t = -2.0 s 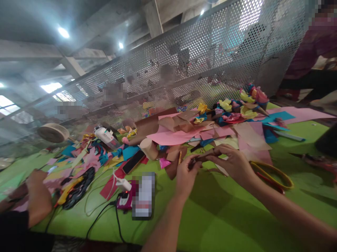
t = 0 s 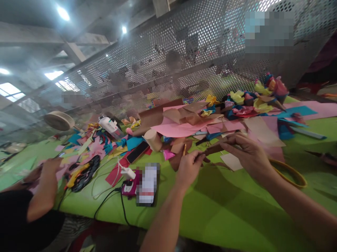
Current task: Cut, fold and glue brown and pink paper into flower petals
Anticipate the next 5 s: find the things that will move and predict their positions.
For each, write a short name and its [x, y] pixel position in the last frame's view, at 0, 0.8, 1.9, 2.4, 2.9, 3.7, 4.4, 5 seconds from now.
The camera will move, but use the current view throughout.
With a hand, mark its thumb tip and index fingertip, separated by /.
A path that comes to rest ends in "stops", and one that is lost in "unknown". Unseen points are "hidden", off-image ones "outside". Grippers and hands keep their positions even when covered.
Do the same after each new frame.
left hand: [206, 154]/[208, 157] [207, 157]/[210, 163] [209, 158]/[212, 160] [207, 158]/[212, 163] [210, 160]/[214, 158] [205, 156]/[207, 158] [201, 148]/[201, 157] [201, 151]/[197, 151]
right hand: [221, 143]/[224, 149] [219, 148]/[222, 151] [219, 144]/[223, 149] [220, 145]/[222, 150] [213, 151]/[216, 156] [212, 150]/[213, 154] [220, 143]/[224, 148] unknown

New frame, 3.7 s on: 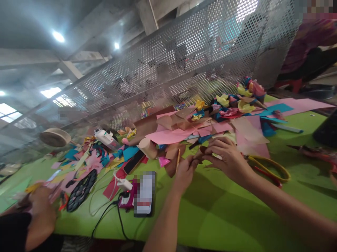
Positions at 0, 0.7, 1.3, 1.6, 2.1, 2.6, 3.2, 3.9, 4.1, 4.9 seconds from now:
left hand: [198, 160]/[200, 162] [192, 153]/[194, 161] [191, 156]/[189, 156] [189, 155]/[188, 156] [187, 155]/[188, 157] [187, 153]/[188, 157] [189, 155]/[191, 155] [194, 156]/[196, 154] [193, 156]/[195, 154] [190, 156]/[199, 156]
right hand: [201, 154]/[204, 158] [208, 146]/[212, 151] unknown

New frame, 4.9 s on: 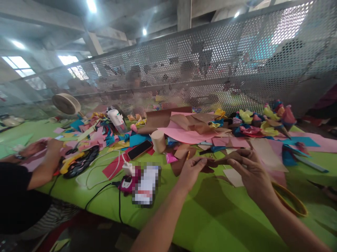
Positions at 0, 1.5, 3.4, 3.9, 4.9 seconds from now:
brown paper cone: [219, 162] [218, 166] [212, 163] [215, 164] [219, 166]
left hand: [211, 159]/[215, 162] [214, 163]/[210, 175] unknown
right hand: [228, 158]/[224, 159] [225, 160]/[220, 164] [217, 167]/[215, 167] [220, 164]/[217, 164] [225, 160]/[229, 168]

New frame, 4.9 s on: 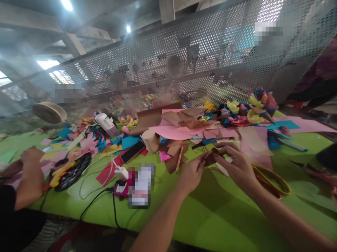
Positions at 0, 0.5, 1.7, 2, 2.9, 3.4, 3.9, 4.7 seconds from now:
left hand: [206, 161]/[211, 153] [205, 165]/[204, 152] [200, 159]/[205, 153] [199, 156]/[197, 157] [196, 156]/[195, 160] [196, 153]/[197, 162] [200, 155]/[201, 167] [200, 157]/[200, 162]
right hand: [214, 153]/[218, 160] [215, 149]/[214, 156] [214, 152]/[210, 154] stops

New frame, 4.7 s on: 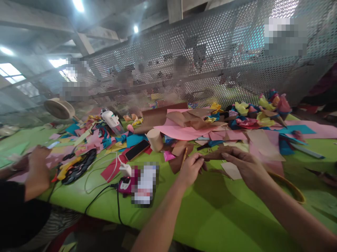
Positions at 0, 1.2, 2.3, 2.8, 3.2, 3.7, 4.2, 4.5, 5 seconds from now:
brown paper cone: [215, 155] [217, 155] [215, 150] [215, 151] [220, 148] [223, 147] [220, 149] [220, 150] [213, 164]
left hand: [206, 158]/[205, 163] [208, 156]/[205, 166] [208, 156]/[202, 163] [209, 157]/[203, 163] [206, 158]/[204, 162] [205, 156]/[205, 161] [207, 157]/[204, 163] [209, 159]/[204, 164] [209, 159]/[213, 153]
right hand: [220, 152]/[217, 153] [221, 152]/[218, 154] [221, 151]/[222, 153] [223, 150]/[225, 154] [227, 149]/[228, 151] [231, 148]/[234, 149] [228, 150]/[230, 151] [227, 150]/[230, 151] [218, 162]/[221, 164]

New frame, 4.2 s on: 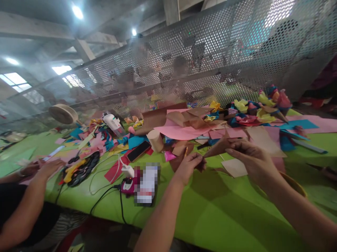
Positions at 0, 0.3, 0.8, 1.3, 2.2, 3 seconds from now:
brown paper cone: [219, 148] [219, 148] [213, 162] [216, 169] [207, 155] [207, 154]
left hand: [206, 155]/[204, 162] [208, 157]/[204, 163] [208, 158]/[212, 152] [210, 168]/[215, 166] [201, 152]/[195, 155] [200, 152]/[196, 150]
right hand: [226, 148]/[229, 149] [226, 148]/[229, 149] [217, 160]/[220, 162] [215, 165]/[216, 167] [215, 154]/[218, 158] [215, 158]/[212, 157]

